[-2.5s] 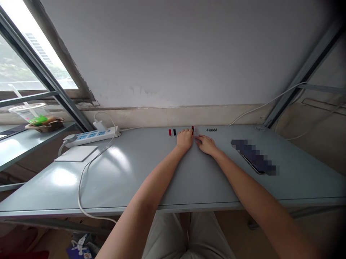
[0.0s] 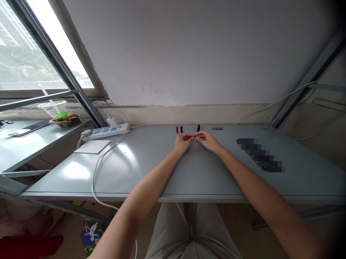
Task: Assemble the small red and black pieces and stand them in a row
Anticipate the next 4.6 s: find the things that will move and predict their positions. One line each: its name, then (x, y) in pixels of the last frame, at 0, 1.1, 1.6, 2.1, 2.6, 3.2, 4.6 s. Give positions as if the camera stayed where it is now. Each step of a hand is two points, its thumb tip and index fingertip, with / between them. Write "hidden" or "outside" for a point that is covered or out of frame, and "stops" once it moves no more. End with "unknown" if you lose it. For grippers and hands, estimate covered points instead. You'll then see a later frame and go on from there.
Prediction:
small red piece: (192, 136) (187, 129) stops
left hand: (195, 138)/(194, 137) (177, 131)/(181, 132) (178, 131)/(181, 132) (198, 139)/(196, 129) (199, 135)/(199, 124) (195, 131)/(198, 130) (192, 134)/(191, 134)
right hand: (196, 138)/(195, 137) (186, 134)/(186, 134) (184, 134)/(185, 134) (204, 135)/(202, 134) (204, 137)/(202, 134) (201, 138)/(200, 134) (203, 127)/(203, 129)

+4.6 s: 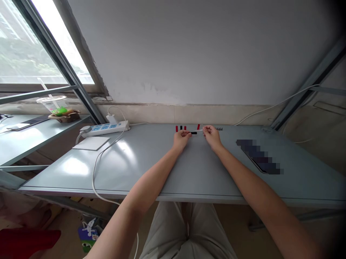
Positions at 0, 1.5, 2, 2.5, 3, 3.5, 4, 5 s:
left hand: (191, 134)/(190, 133) (191, 134)/(190, 133) (196, 137)/(194, 136) (183, 130)/(183, 131) (182, 131)/(183, 132) (187, 133)/(188, 135) (187, 133)/(187, 136) (192, 137)/(193, 130)
right hand: (203, 127)/(203, 129) (197, 137)/(196, 135) (199, 139)/(197, 138) (193, 135)/(193, 134) (189, 134)/(189, 133) (195, 134)/(195, 134) (198, 132)/(204, 130) (196, 135)/(197, 135)

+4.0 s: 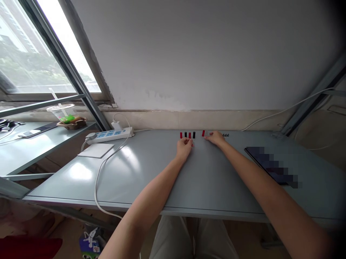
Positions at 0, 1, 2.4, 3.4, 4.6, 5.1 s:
small red piece: (203, 133) (202, 139) (202, 142) (203, 136) stops
left hand: (192, 140)/(193, 143) (198, 144)/(199, 136) (200, 142)/(200, 142) (197, 143)/(198, 145) (195, 148)/(194, 152) (196, 149)/(194, 151)
right hand: (204, 138)/(209, 136) (202, 142)/(202, 141) (205, 143)/(203, 142) (201, 140)/(201, 140) (204, 148)/(206, 151) (203, 149)/(206, 151)

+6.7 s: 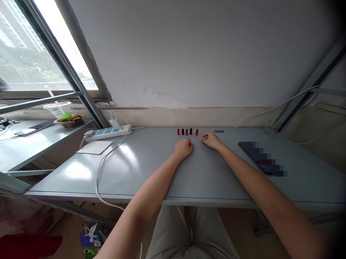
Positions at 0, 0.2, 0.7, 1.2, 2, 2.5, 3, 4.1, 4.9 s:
small red piece: (197, 132) (197, 132) (197, 132) (197, 139) (191, 135) (195, 140) (201, 133) (201, 129) (200, 130)
left hand: (192, 145)/(191, 147) (192, 145)/(190, 147) (193, 145)/(191, 147) (195, 139)/(195, 138) (189, 134)/(190, 135) (196, 141)/(197, 140) (194, 141)/(195, 141) (194, 144)/(196, 145) (194, 144)/(196, 145)
right hand: (201, 140)/(202, 138) (197, 139)/(200, 136) (195, 137)/(196, 137) (200, 141)/(200, 142) (204, 140)/(204, 141) (197, 143)/(196, 143) (200, 137)/(202, 137) (200, 133)/(201, 132) (202, 134)/(203, 134)

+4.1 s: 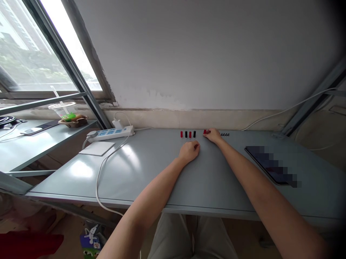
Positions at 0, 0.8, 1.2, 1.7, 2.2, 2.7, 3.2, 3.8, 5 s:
small black piece: (195, 134) (195, 134) (196, 134) (199, 134) (199, 137) (200, 138) (200, 137) (199, 139) (200, 143)
left hand: (198, 147)/(200, 149) (197, 147)/(200, 148) (198, 145)/(196, 130) (197, 136)/(198, 137) (196, 137)/(198, 137) (198, 138)/(198, 139) (197, 137)/(197, 138) (197, 138)/(197, 139) (199, 146)/(202, 143)
right hand: (204, 136)/(205, 135) (206, 137)/(207, 137) (208, 140)/(209, 141) (208, 144)/(207, 146) (204, 136)/(203, 141) (203, 136)/(204, 143) (203, 138)/(203, 141) (202, 142)/(202, 140) (201, 147)/(200, 146)

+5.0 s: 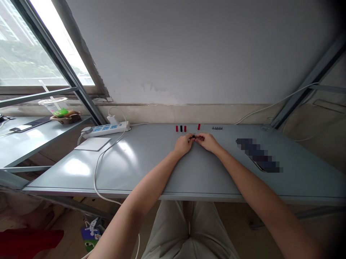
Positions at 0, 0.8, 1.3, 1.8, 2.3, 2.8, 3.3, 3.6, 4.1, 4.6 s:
small red piece: (185, 129) (185, 129) (185, 129) (185, 129) (185, 129) (185, 129) (188, 129) (190, 130) (192, 133) (192, 134)
small black piece: (194, 137) (202, 129) (199, 128) stops
left hand: (193, 140)/(196, 136) (193, 139)/(194, 142) (193, 140)/(194, 142) (193, 140)/(194, 143) (194, 140)/(194, 143) (191, 140)/(191, 134) (188, 134)/(185, 124) (188, 130)/(190, 129) (191, 133)/(192, 132) (189, 135)/(191, 133)
right hand: (195, 140)/(194, 139) (201, 132)/(203, 132) (199, 131)/(201, 131) (199, 130)/(200, 131) (204, 133)/(204, 132) (202, 132)/(203, 132) (201, 137)/(201, 140) (201, 134)/(200, 134) (198, 131)/(197, 136) (196, 135)/(196, 134)

